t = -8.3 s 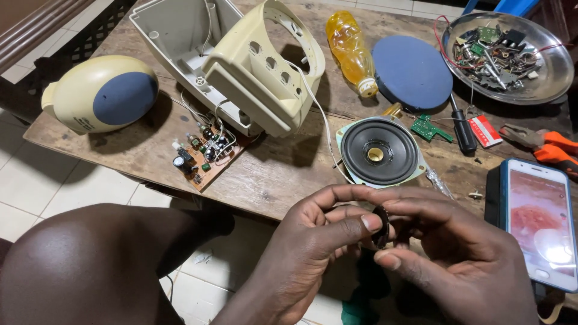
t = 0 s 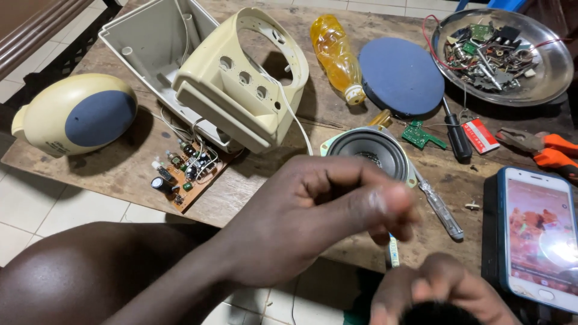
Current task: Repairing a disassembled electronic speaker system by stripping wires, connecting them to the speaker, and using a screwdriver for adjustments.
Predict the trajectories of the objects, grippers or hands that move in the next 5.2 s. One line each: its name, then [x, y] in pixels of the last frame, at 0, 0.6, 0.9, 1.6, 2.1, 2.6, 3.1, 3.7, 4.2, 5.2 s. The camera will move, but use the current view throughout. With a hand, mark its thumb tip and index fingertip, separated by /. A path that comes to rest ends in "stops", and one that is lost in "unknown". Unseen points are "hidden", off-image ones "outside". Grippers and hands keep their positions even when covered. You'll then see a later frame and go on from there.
black speaker dust cap: [438, 315] [399, 234] [380, 200] [416, 226] [427, 229] [437, 240] [400, 195] [373, 163] [363, 165] [364, 167]
round speaker driver with metal frame: [367, 157] [367, 157] [367, 157] [367, 157] [367, 157] [367, 157] [365, 167] [373, 166] [374, 170] [373, 172]
left hand: [402, 198]/[418, 219] [396, 217]/[391, 220] [378, 188]/[377, 189] [412, 211]/[405, 221] [417, 226]/[408, 242] [415, 244]/[404, 264] [332, 181]/[302, 215] [339, 169]/[321, 157] [345, 178]/[339, 170] [348, 185]/[353, 176]
right hand: [438, 311]/[423, 307] [445, 262]/[383, 238] [433, 269]/[428, 250] [424, 251]/[436, 211] [415, 254]/[439, 203] [428, 265]/[441, 207] [434, 211]/[456, 161] [384, 182]/[372, 146] [382, 181]/[372, 150] [381, 179]/[367, 148]

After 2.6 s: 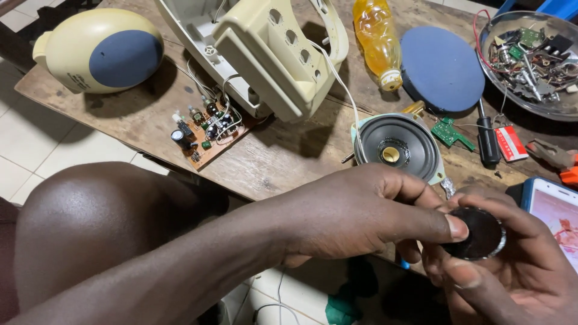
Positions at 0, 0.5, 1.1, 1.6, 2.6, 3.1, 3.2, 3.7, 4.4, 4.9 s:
black speaker dust cap: [475, 233] [433, 186] [404, 152] [395, 151] stops
round speaker driver with metal frame: [396, 151] [397, 154] [400, 156] [399, 161] stops
left hand: [468, 230]/[447, 249] [375, 158]/[336, 187] [376, 149]/[356, 135] [380, 160]/[370, 152] [382, 168]/[384, 160] [384, 171]/[385, 157] [384, 172]/[380, 161] [386, 172]/[383, 157] [386, 171]/[383, 155] [397, 182]/[388, 150]
right hand: [451, 258]/[474, 204] [469, 206]/[503, 159] [412, 172]/[406, 135] [409, 171]/[403, 139] [409, 169]/[398, 136] [406, 170]/[403, 152] [406, 172]/[404, 155] [405, 159]/[399, 145] [405, 154]/[400, 140] [405, 156]/[397, 139]

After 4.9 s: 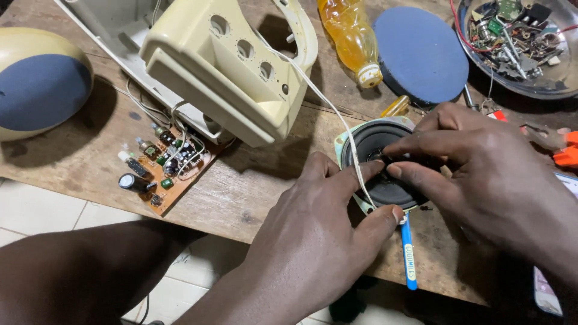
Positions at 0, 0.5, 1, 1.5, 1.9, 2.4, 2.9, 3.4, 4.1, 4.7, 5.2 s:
left hand: [394, 211]/[377, 165] [390, 211]/[375, 164] [381, 209]/[375, 174] [371, 214]/[361, 238] [366, 215]/[344, 239] [362, 220]/[346, 253] [351, 212]/[360, 245] [346, 193]/[353, 223] [378, 207]/[340, 227] [408, 192]/[383, 203] [428, 198]/[387, 213]
right hand: [396, 169]/[384, 148] [392, 176]/[384, 149] [387, 176]/[383, 150] [384, 176]/[381, 149] [382, 176]/[378, 150] [404, 154]/[395, 150] [492, 119]/[514, 184] [426, 182]/[437, 160] [499, 150]/[521, 208] [486, 159]/[489, 152] [499, 173]/[498, 169]

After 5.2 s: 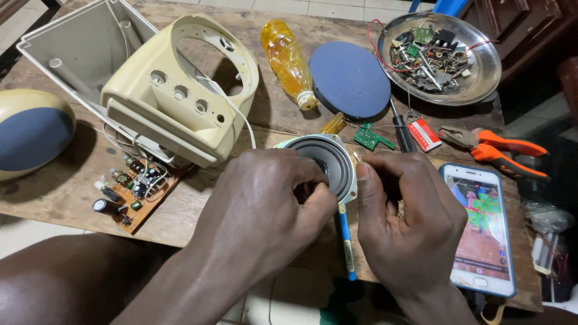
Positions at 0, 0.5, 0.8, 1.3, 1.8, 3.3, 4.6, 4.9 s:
left hand: [323, 190]/[296, 206] [328, 202]/[304, 214] [316, 190]/[325, 198] [332, 175]/[346, 189] [330, 189]/[371, 178] [337, 227]/[370, 174] [345, 240]/[375, 186] [339, 237]/[365, 185]
right hand: [366, 165]/[368, 163] [342, 188]/[338, 183] [342, 194]/[344, 187] [345, 188]/[351, 178] [357, 179]/[358, 173] [367, 187]/[387, 209] [369, 194]/[384, 208] [362, 192]/[372, 206]

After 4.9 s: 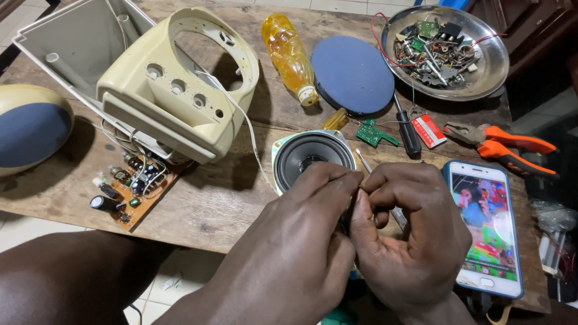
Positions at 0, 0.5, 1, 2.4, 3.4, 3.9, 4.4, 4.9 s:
left hand: [340, 233]/[366, 180] [341, 245]/[369, 187] [334, 196]/[344, 188] [344, 187]/[350, 180] [333, 151]/[354, 161] [293, 127]/[302, 194] [287, 129]/[309, 185] [279, 126]/[296, 200]
right hand: [364, 187]/[374, 201] [371, 194]/[379, 191] [350, 187]/[348, 179] [400, 166]/[398, 158] [370, 199]/[346, 177] [329, 220]/[321, 191] [319, 239]/[318, 184] [301, 259]/[317, 179]

